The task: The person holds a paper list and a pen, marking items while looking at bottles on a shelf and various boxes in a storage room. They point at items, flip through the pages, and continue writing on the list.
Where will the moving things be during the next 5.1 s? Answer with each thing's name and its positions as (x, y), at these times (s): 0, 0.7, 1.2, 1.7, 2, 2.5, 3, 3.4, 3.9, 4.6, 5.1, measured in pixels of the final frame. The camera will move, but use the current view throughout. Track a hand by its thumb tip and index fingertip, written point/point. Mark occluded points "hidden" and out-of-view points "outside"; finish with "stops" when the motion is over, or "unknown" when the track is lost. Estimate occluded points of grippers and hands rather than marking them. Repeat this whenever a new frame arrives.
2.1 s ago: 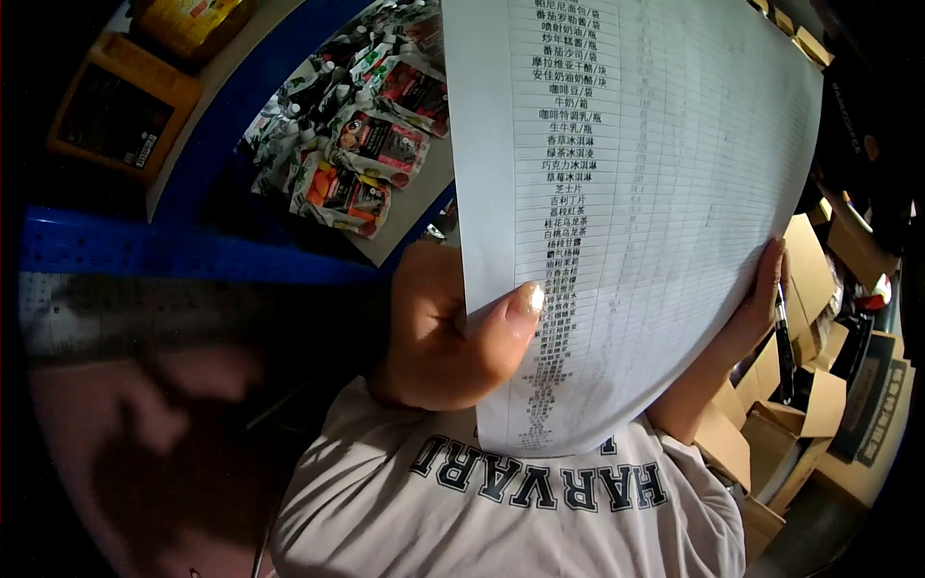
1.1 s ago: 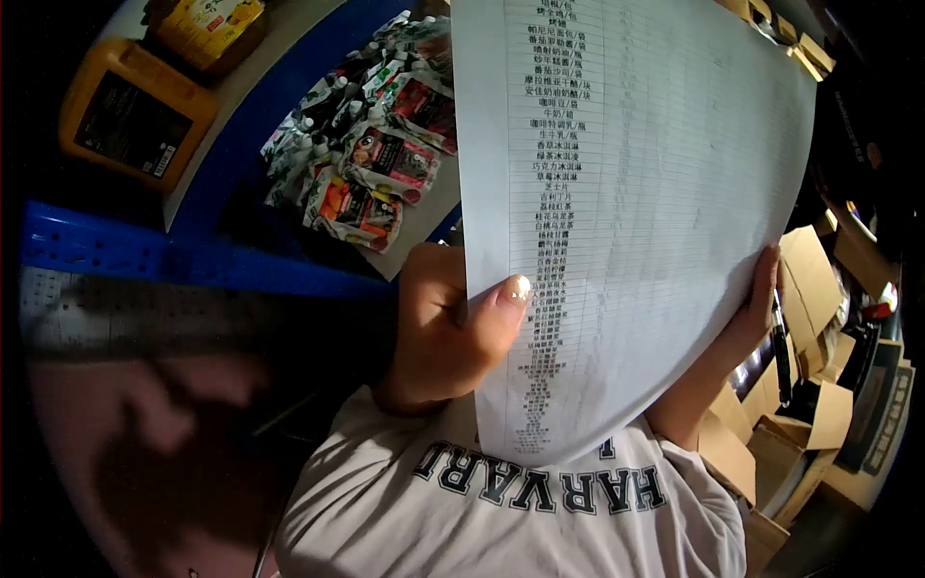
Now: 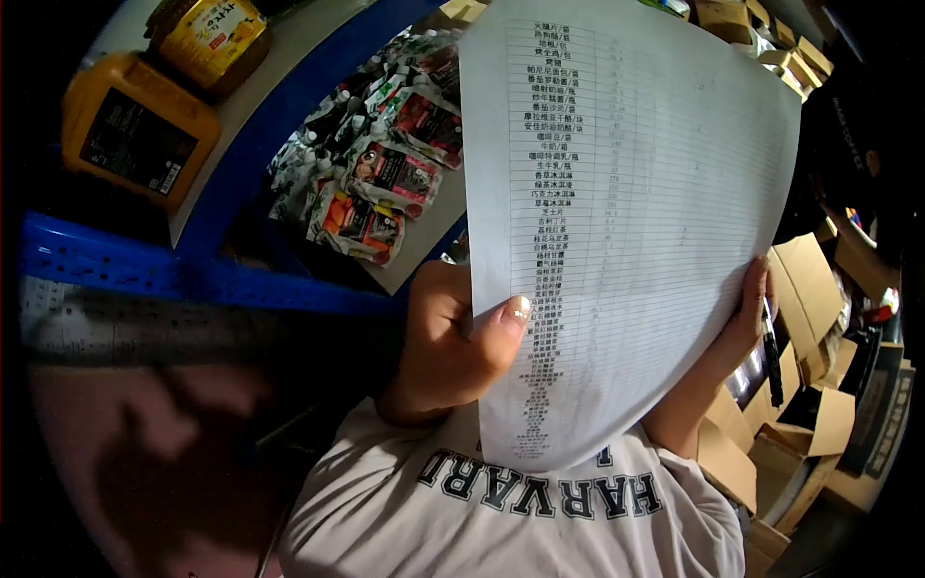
white printed paper list: (614, 228) (625, 233) (633, 221) (634, 228) (639, 229) (639, 226) (639, 228) (640, 231) (643, 232) stops
black pen: (770, 351) (773, 361) (768, 354) (760, 362) (760, 365) (761, 362) (759, 366) (761, 368) stops
left hand: (515, 299)/(534, 308) (524, 296)/(537, 305) (531, 292)/(550, 287) (529, 297)/(547, 287) (530, 300)/(553, 288) (530, 301)/(550, 294) (532, 299)/(540, 304) (536, 307)/(552, 296) (536, 314)/(559, 290) (539, 316)/(565, 293) (540, 318)/(565, 296)
right hand: (764, 260)/(738, 283) (765, 271)/(745, 277) (760, 260)/(739, 286) (762, 268)/(736, 285) (760, 273)/(738, 289) (764, 270)/(740, 289) (760, 275)/(738, 289) (766, 277)/(742, 293) stops

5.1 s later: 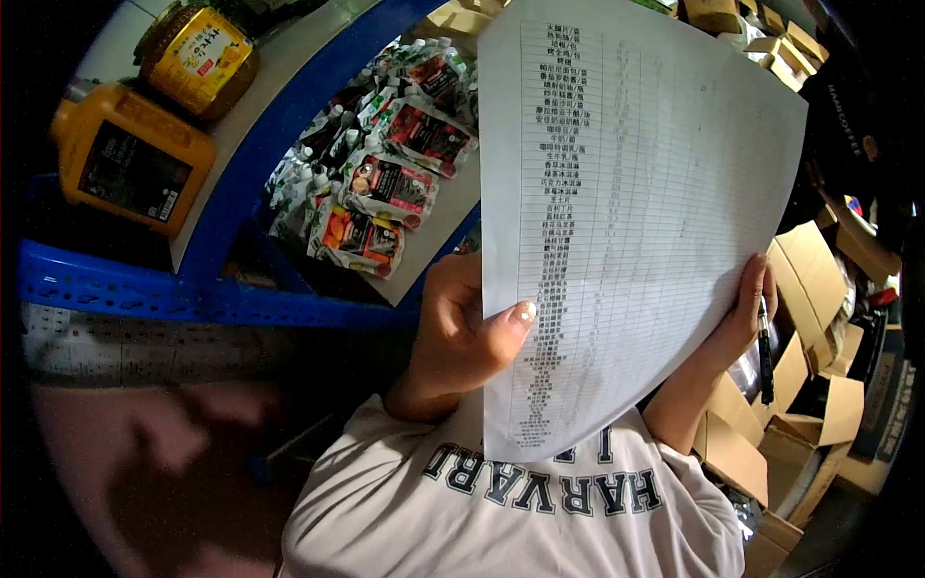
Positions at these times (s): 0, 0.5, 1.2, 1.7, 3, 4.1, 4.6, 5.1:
white printed paper list: (624, 220) (623, 222) (618, 219) (633, 210) (665, 301) (766, 475) (687, 265) (519, 326)
black pen: (765, 351) (768, 354) (765, 352) (754, 338) (773, 422) (831, 338) (757, 383) (655, 386)
left hand: (518, 309)/(543, 287) (520, 313)/(544, 286) (511, 316)/(537, 285) (523, 287)/(536, 261) (486, 399)/(459, 351) (634, 490)/(619, 481) (567, 333)/(563, 307) (448, 409)/(454, 400)
right hand: (761, 257)/(737, 281) (763, 258)/(742, 278) (759, 257)/(738, 276) (751, 252)/(732, 267) (774, 339)/(774, 321) (799, 383)/(806, 356) (763, 312)/(754, 340) (636, 335)/(638, 352)

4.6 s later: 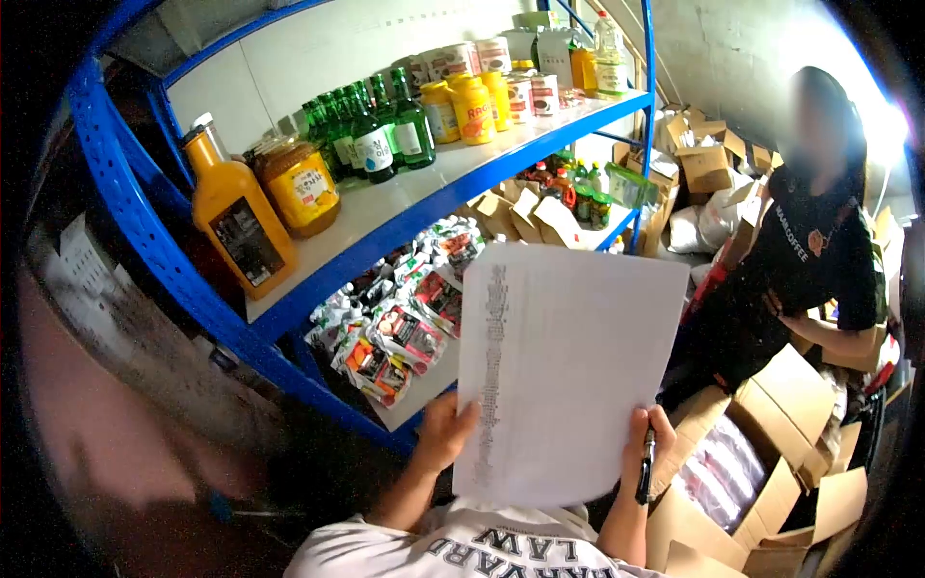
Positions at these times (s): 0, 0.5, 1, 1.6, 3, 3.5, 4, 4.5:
white printed paper list: (564, 376) (459, 413) (435, 541) outside (451, 458) (415, 479) (431, 460) (424, 447)
black pen: (646, 465) (549, 462) (584, 536) (592, 558) (599, 506) (586, 532) (610, 522) (613, 509)
left hand: (476, 407)/(483, 400) (406, 464)/(413, 465) (392, 532)/(411, 519) (367, 571)/(408, 546) (368, 496)/(377, 447) (344, 528)/(335, 463) (356, 523)/(342, 449) (349, 511)/(327, 431)
right hand: (639, 407)/(642, 433) (533, 424)/(536, 437) (528, 532)/(526, 524) (546, 546)/(552, 542) (552, 468)/(556, 461) (548, 469)/(541, 476) (567, 456)/(562, 459) (569, 446)/(568, 429)

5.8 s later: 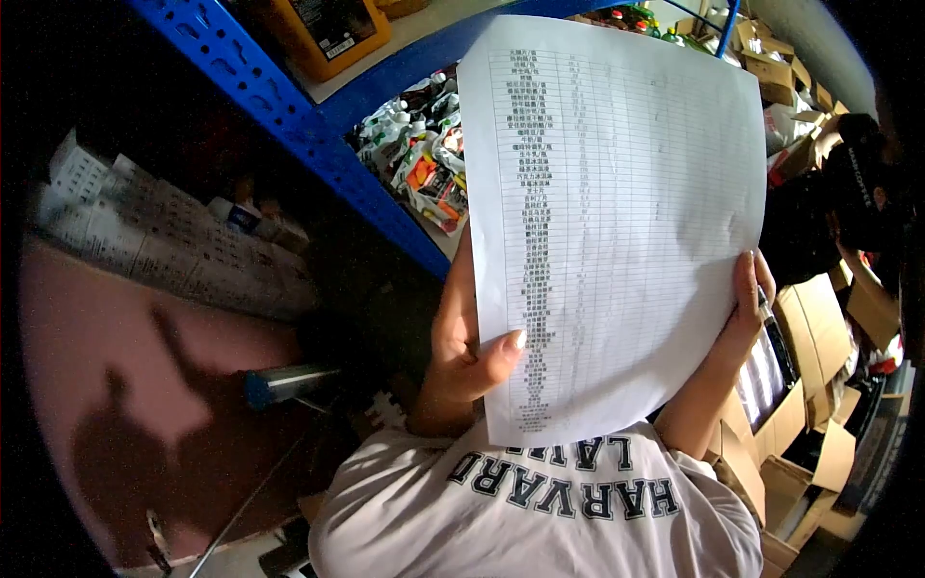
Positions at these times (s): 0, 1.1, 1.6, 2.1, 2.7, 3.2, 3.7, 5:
white printed paper list: (607, 234) (617, 251) (629, 262) (629, 273) (623, 264) (627, 267) (620, 270) (623, 261)
black pen: (773, 332) (769, 345) (773, 352) (772, 359) (769, 349) stops
left hand: (517, 342)/(478, 209) (530, 349)/(492, 231) (542, 359)/(510, 236) (543, 373)/(514, 246) (535, 364)/(506, 238) (536, 369)/(504, 243) (529, 368)/(494, 243) (534, 362)/(504, 234)
right hand: (742, 252)/(725, 241) (739, 264)/(723, 276) (748, 272)/(729, 272) (744, 281)/(728, 288) (741, 270)/(727, 271) (747, 276)/(730, 270) (740, 277)/(721, 275) (739, 271)/(725, 286)

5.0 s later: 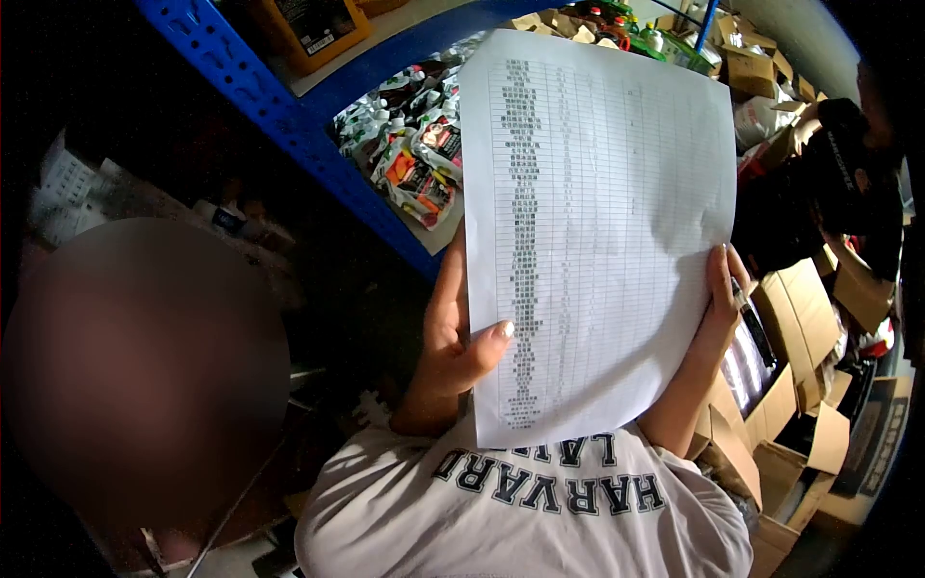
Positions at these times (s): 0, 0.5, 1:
white printed paper list: (593, 236) (601, 241) (636, 247)
left hand: (507, 332)/(474, 211) (516, 332)/(481, 212) (558, 332)/(516, 194)
right hand: (713, 245)/(700, 261) (719, 249)/(707, 270) (739, 261)/(722, 271)

